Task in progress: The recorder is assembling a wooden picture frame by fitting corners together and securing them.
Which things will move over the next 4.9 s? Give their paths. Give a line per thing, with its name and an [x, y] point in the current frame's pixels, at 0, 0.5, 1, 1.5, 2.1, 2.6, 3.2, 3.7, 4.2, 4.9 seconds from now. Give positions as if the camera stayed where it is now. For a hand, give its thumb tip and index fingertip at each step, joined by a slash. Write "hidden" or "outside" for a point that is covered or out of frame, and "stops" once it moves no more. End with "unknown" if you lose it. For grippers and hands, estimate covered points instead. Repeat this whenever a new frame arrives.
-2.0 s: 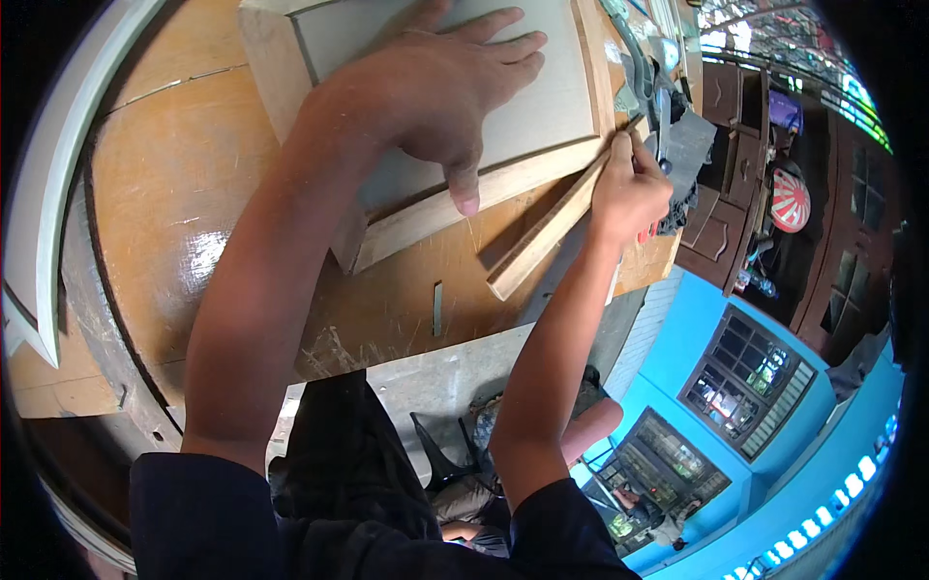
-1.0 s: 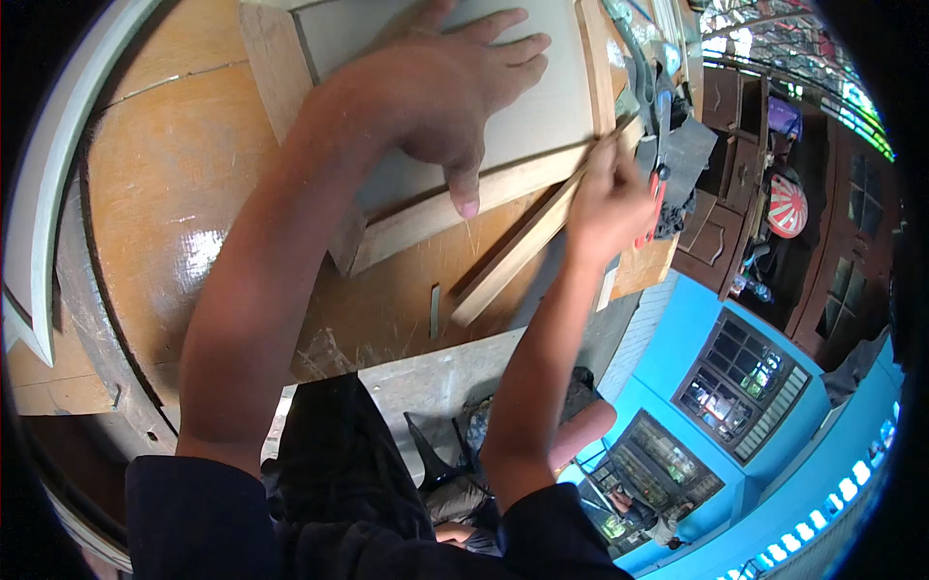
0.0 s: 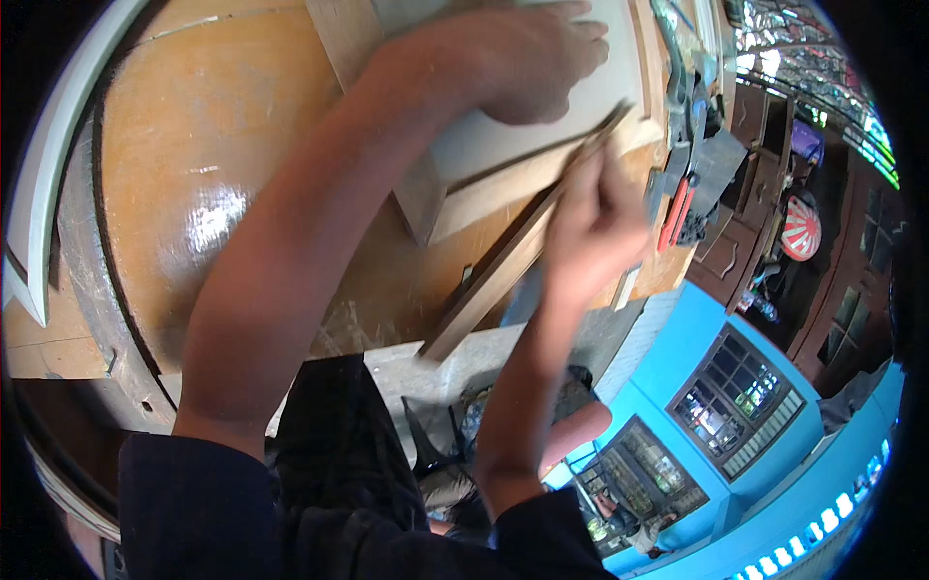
wooden picture frame with backing board: [501, 80] [511, 83] [536, 90] [524, 71] [533, 74] [540, 85] [514, 78] [418, 73] stops
long wooden sanding stick: [525, 244] [462, 285] [450, 290] [413, 295] [401, 299] [384, 326] [534, 305] [524, 296] [509, 273] [546, 236]
left hand: [546, 81]/[593, 39] [553, 80]/[572, 45] [582, 45]/[586, 17] [562, 20]/outside [582, 35]/outside [586, 29]/outside [593, 31]/outside [559, 50]/[594, 15] [530, 92]/[577, 56] [504, 149]/[540, 116]
right hand: [586, 154]/[604, 139] [504, 200]/[520, 173] [496, 198]/[520, 167] [459, 201]/[478, 166] [433, 217]/[443, 181] [398, 281]/[416, 247] [620, 258]/[630, 245] [579, 258]/[608, 253] [544, 242]/[574, 232] [589, 212]/[602, 201]

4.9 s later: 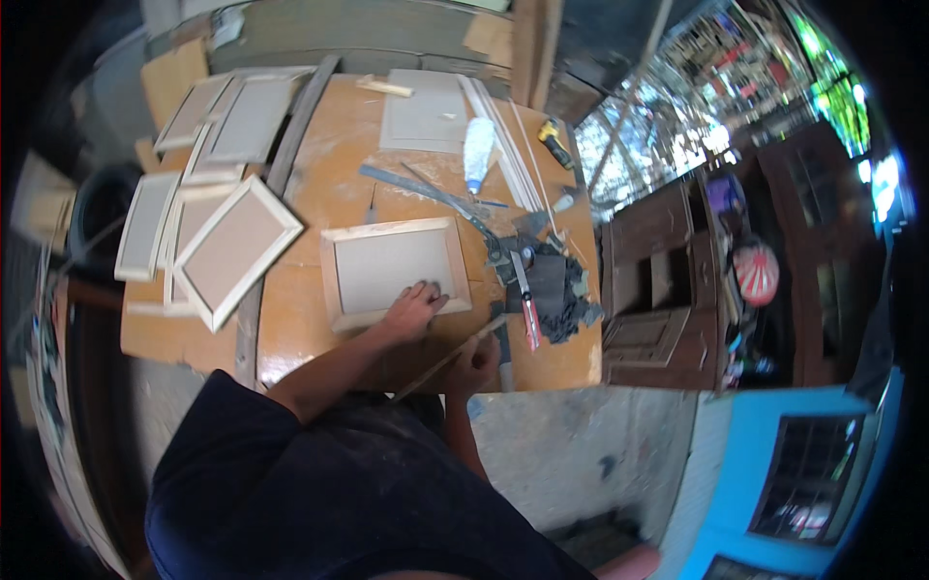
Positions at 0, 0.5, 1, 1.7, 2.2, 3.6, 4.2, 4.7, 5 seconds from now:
long wooden sanding stick: [450, 358] [514, 307] [465, 316] [454, 354] stops
left hand: [427, 319]/[441, 298] [350, 357]/[357, 329] [314, 296]/[295, 281] [350, 279]/[328, 247] [341, 280]/[327, 254] [338, 278]/[330, 257] [337, 283]/[331, 263] stops
right hand: [470, 339]/[484, 333] [533, 271]/[543, 261] [458, 291]/[466, 273] [451, 321]/[466, 306] stops

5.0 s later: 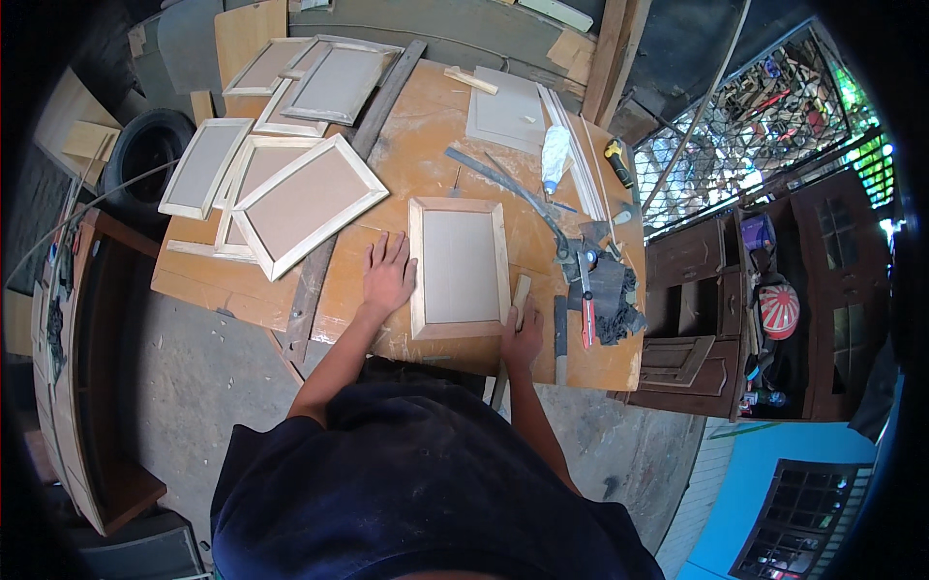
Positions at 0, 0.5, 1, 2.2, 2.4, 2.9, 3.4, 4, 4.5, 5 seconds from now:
long wooden sanding stick: [512, 339] [508, 340] [510, 337] [514, 283] [523, 252] [527, 249] [526, 249] [516, 274] [516, 272] [511, 269]
left hand: [413, 261]/[404, 238] [421, 288]/[399, 253] [421, 322]/[401, 273] [418, 297]/[398, 266] [419, 300]/[400, 269] [419, 305]/[405, 274] unknown
right hand: [513, 310]/[531, 294] [510, 310]/[529, 294] [509, 307]/[527, 291] [503, 263]/[513, 247] [513, 232]/[525, 219] [518, 236]/[527, 223] [519, 234]/[525, 221] [510, 249]/[516, 235] stops

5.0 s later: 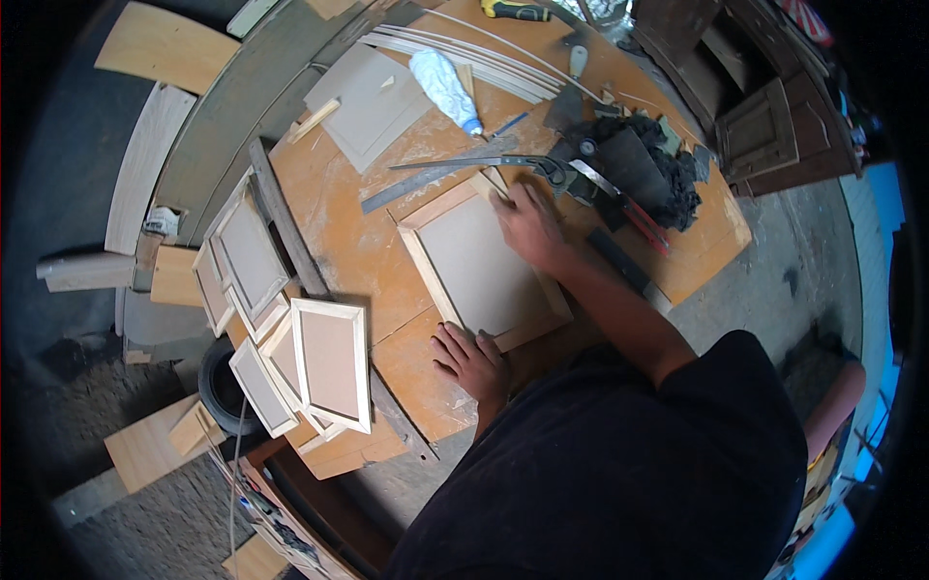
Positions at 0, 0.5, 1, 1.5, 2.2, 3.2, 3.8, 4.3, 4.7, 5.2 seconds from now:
long wooden sanding stick: [528, 232] [525, 214] [518, 191] [518, 191] [532, 221] [519, 187] [526, 205] [534, 232] [529, 207] [534, 234]
right hand: [503, 209]/[494, 192] [500, 196]/[492, 177] [496, 183]/[488, 166] [499, 184]/[491, 166] [506, 200]/[499, 183] [495, 178]/[488, 159] [504, 191]/[495, 172] [506, 205]/[498, 187] [508, 192]/[497, 172] [510, 209]/[501, 191]

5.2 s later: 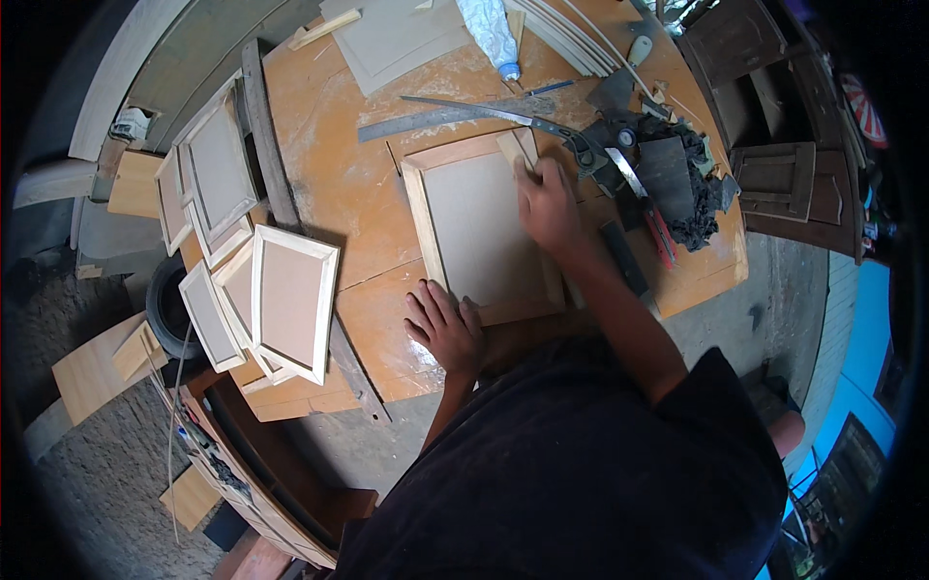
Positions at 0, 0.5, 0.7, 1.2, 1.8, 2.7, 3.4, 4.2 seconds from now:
wooden picture frame with backing board: [483, 229] [486, 229] [486, 228] [489, 227] [489, 220] [441, 328] [486, 264] [485, 200]
long wooden sanding stick: [541, 206] [545, 206] [541, 149] [544, 146] [628, 225] [682, 425] [654, 362] hidden
right hand: [522, 174]/[517, 151] [525, 175]/[519, 152] [525, 132]/[518, 110] [528, 124]/[524, 105] [607, 206]/[611, 181] [606, 372]/[610, 362] [579, 295]/[573, 261] [595, 224]/[572, 177]

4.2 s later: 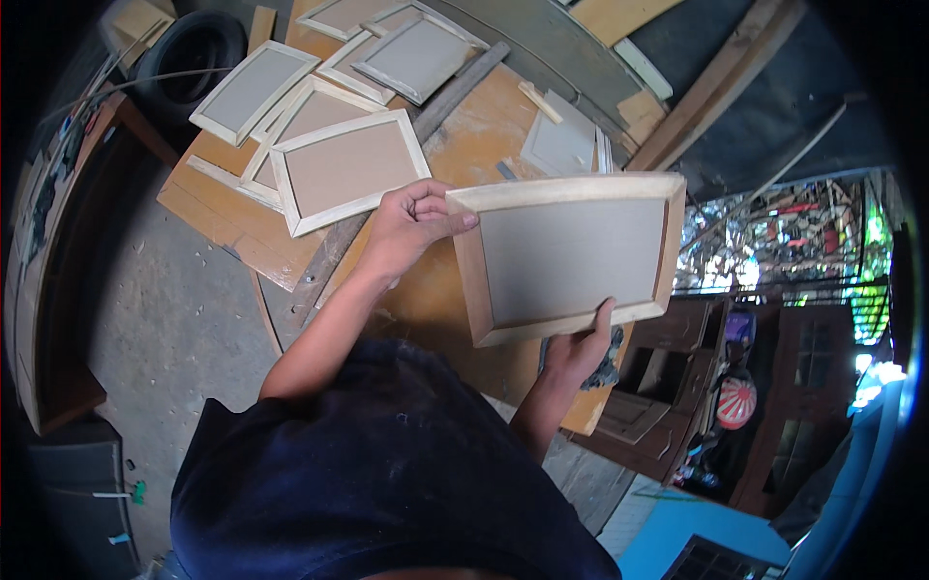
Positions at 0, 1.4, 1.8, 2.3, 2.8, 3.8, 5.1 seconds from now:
wooden picture frame with backing board: [569, 261] [461, 291] [462, 279] [464, 280] [464, 280] [464, 280] [477, 305]
long wooden sanding stick: hidden [552, 365] [555, 358] [549, 354] [561, 365] [528, 375] [433, 385]
left hand: [472, 215]/[468, 201] [408, 275]/[409, 260] [395, 257]/[392, 241] [390, 276]/[382, 248] [386, 269]/[376, 242] [393, 274]/[384, 246] [405, 321]/[425, 309]
right hand: [615, 304]/[603, 287] [474, 352]/[463, 352] [543, 357]/[551, 355] [540, 354]/[551, 348] [555, 359]/[559, 353] [513, 375]/[512, 352] [429, 395]/[425, 407]

